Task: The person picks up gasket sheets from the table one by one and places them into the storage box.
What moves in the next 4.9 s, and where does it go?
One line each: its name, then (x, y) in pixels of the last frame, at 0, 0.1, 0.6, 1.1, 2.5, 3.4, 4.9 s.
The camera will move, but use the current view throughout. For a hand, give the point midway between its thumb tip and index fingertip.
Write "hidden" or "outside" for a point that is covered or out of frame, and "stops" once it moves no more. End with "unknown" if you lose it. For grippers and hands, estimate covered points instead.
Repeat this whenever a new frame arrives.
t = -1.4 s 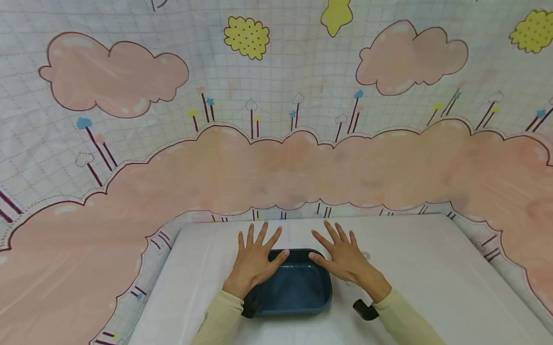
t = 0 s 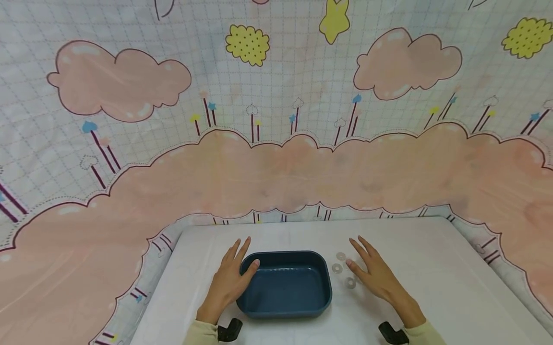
silver ring gasket: hidden hidden (374, 284) (374, 284) (373, 283) (363, 276) (302, 263)
left hand: (249, 250) (244, 252) (232, 265) (232, 273) (234, 278) stops
right hand: (343, 250) (347, 251) (362, 259) (368, 270) (369, 283) (359, 272) (300, 260)

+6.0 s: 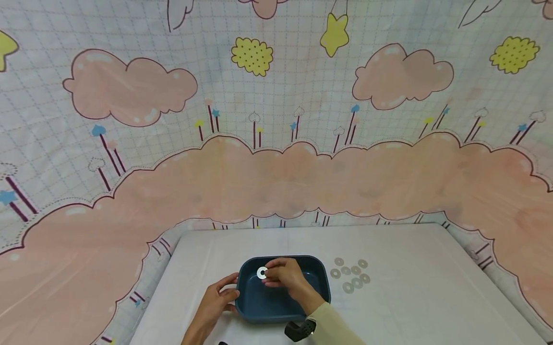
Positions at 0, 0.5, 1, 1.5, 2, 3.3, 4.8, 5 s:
right hand: (259, 270) (256, 276) (256, 279) (258, 276) (262, 270) (321, 260) (362, 259) (362, 261)

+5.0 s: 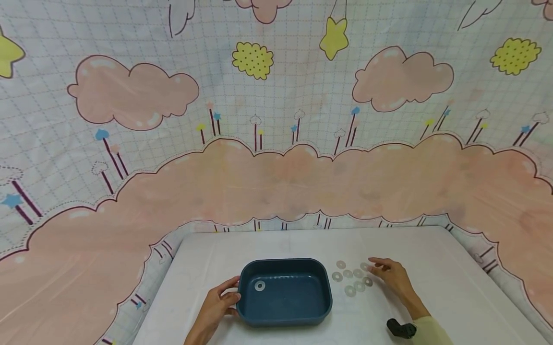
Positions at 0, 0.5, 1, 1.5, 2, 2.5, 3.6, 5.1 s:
silver ring gasket: (365, 266) (365, 266) (365, 266) (366, 266) (368, 266) (369, 263) (350, 258) (300, 263)
right hand: (364, 264) (361, 266) (360, 266) (362, 267) (366, 266) (365, 261) (347, 255) (296, 260)

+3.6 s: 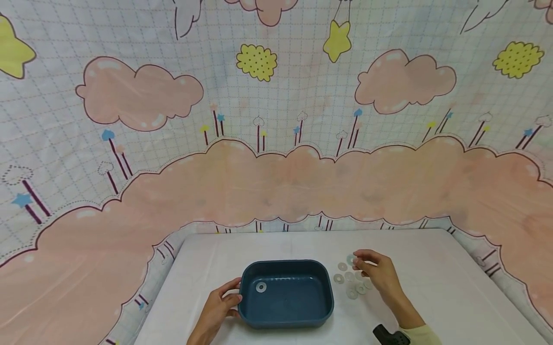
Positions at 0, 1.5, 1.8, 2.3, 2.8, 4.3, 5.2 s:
silver ring gasket: (352, 260) (301, 264) (294, 267) (286, 269) (277, 274) (275, 283) (275, 284)
right hand: (349, 257) (298, 261) (291, 264) (282, 266) (273, 271) (274, 279) (290, 265)

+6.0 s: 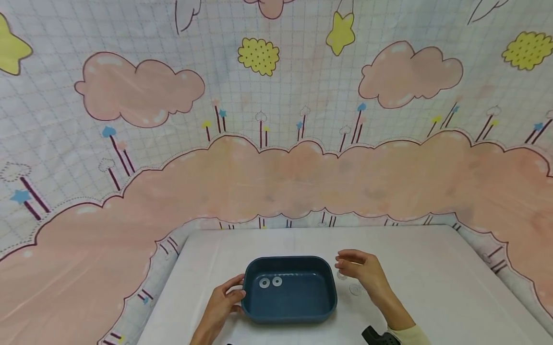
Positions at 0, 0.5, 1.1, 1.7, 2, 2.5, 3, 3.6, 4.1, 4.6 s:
silver ring gasket: (373, 280) (373, 280) (373, 280) (373, 280) (373, 280) (373, 280) (374, 279) (377, 280) (376, 277) (365, 267)
right hand: (333, 256) (359, 259) (371, 264) (371, 273) (371, 275) (368, 278) (368, 279) (373, 279) (374, 272) (361, 262)

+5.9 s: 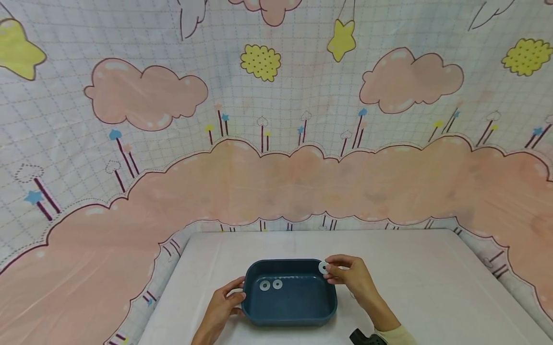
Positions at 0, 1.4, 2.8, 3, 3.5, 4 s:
silver ring gasket: (324, 267) (278, 276) (264, 298) stops
right hand: (321, 263) (275, 274) (261, 295) (261, 295) (265, 290) (274, 280)

